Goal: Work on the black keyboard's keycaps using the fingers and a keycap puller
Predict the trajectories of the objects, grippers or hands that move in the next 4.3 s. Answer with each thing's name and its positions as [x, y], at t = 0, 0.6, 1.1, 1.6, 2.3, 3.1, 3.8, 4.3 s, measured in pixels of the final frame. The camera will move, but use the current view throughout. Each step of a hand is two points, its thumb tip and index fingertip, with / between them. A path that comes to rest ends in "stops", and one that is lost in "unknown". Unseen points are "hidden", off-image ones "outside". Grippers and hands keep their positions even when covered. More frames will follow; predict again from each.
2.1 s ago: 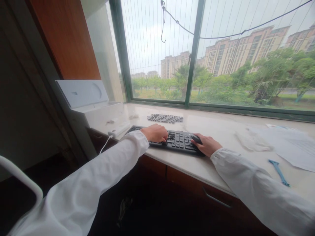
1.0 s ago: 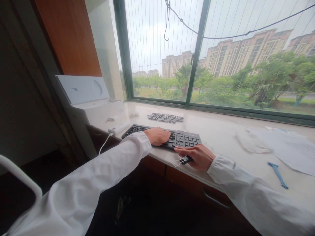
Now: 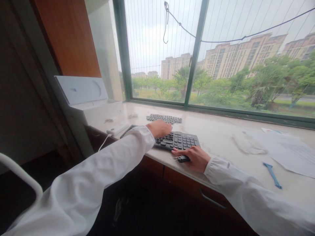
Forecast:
dark-handled wire keycap puller: [183, 159] [182, 159] [182, 159] [185, 154] [186, 130] [173, 136] [175, 136] [179, 134]
left hand: [168, 131]/[169, 133] [170, 142]/[168, 143] [172, 140]/[170, 142] [171, 141]/[170, 142] [161, 141]/[162, 139] stops
right hand: [187, 162]/[172, 153] [184, 160]/[173, 152] [184, 160]/[173, 151] [181, 155]/[175, 151] [174, 134]/[176, 138] [167, 142]/[169, 140] [170, 140]/[170, 138] [172, 141]/[172, 140]

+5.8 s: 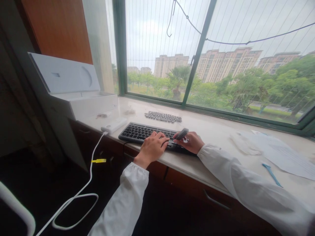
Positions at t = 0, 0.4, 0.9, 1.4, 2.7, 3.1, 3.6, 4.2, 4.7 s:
dark-handled wire keycap puller: [181, 134] [177, 138] [186, 131] [183, 131] [172, 136] [170, 138] [170, 138] [171, 135] [167, 141]
left hand: [168, 143]/[170, 140] [168, 143]/[171, 140] [168, 142]/[170, 140] [167, 141]/[169, 141] [174, 147]/[168, 139] [172, 147]/[167, 140] stops
right hand: [175, 141]/[174, 139] [174, 143]/[172, 141] [178, 134]/[176, 132] [177, 133]/[177, 132] [174, 142]/[170, 133] [176, 143]/[166, 135] [176, 144]/[167, 134] [176, 142]/[166, 133] [173, 143]/[168, 137]

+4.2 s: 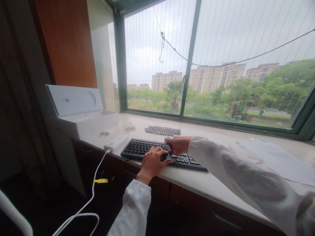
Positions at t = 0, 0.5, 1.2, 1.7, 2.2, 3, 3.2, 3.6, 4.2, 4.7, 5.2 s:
dark-handled wire keycap puller: [170, 149] [168, 155] [171, 156] [168, 152] [169, 153] [170, 153] [171, 153] [175, 150] [170, 151] [177, 146] [172, 151]
right hand: [176, 155]/[166, 147] [173, 156]/[168, 151] [171, 157]/[170, 153] [172, 158]/[168, 148] [173, 156]/[169, 150] [176, 158]/[169, 152] [176, 157]/[170, 151] [173, 156]/[171, 147] [171, 157]/[165, 148] [176, 152]/[171, 146] [171, 157]/[168, 152]

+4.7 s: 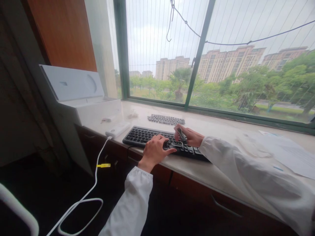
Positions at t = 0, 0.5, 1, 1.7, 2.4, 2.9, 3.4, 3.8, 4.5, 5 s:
dark-handled wire keycap puller: [182, 136] [176, 140] [177, 141] [174, 143] [183, 137] [178, 140] [175, 141] [175, 141] [177, 140] [185, 129]
left hand: [176, 150]/[169, 140] [176, 150]/[170, 140] [176, 149]/[170, 140] [175, 150]/[170, 143] [178, 152]/[170, 141] [178, 152]/[170, 141] [175, 151]/[170, 142] [175, 152]/[170, 141] [177, 152]/[170, 141] [174, 148]/[172, 146]
right hand: [180, 142]/[176, 135] [175, 146]/[172, 141] [173, 148]/[172, 141] [173, 148]/[170, 143] [181, 143]/[179, 136] [182, 144]/[175, 138] [180, 145]/[174, 139] [180, 146]/[174, 139] [181, 144]/[175, 138] [183, 135]/[183, 128]

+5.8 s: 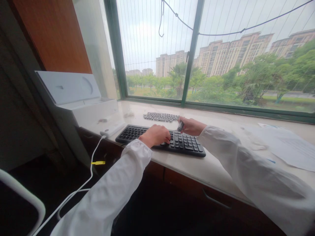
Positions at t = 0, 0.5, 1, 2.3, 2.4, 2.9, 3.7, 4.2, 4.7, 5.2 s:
dark-handled wire keycap puller: [181, 125] [183, 125] hidden [185, 136] [184, 136] [185, 136] [186, 136] [186, 136] [182, 129] [178, 121]
left hand: [169, 142]/[169, 141] [167, 140]/[168, 140] [167, 140]/[168, 140] [167, 141]/[165, 140] [167, 142]/[164, 140] [167, 142]/[165, 139] [170, 142]/[169, 141] [170, 144]/[169, 140] [167, 135]/[166, 136] [157, 140]/[159, 138]

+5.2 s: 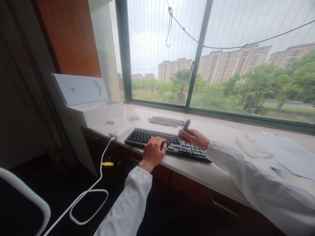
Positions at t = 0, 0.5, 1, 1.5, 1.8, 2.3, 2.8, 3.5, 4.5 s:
dark-handled wire keycap puller: [186, 127] [183, 136] [180, 139] [182, 136] [183, 134] [185, 136] [182, 140] [185, 135] [181, 133]
right hand: [180, 131]/[179, 138] [175, 142]/[182, 144] [174, 145]/[181, 144] [177, 143]/[178, 141] [178, 141]/[177, 135] [180, 141]/[180, 140] [180, 146]/[179, 144] [186, 139]/[184, 138] [175, 138]/[176, 141]

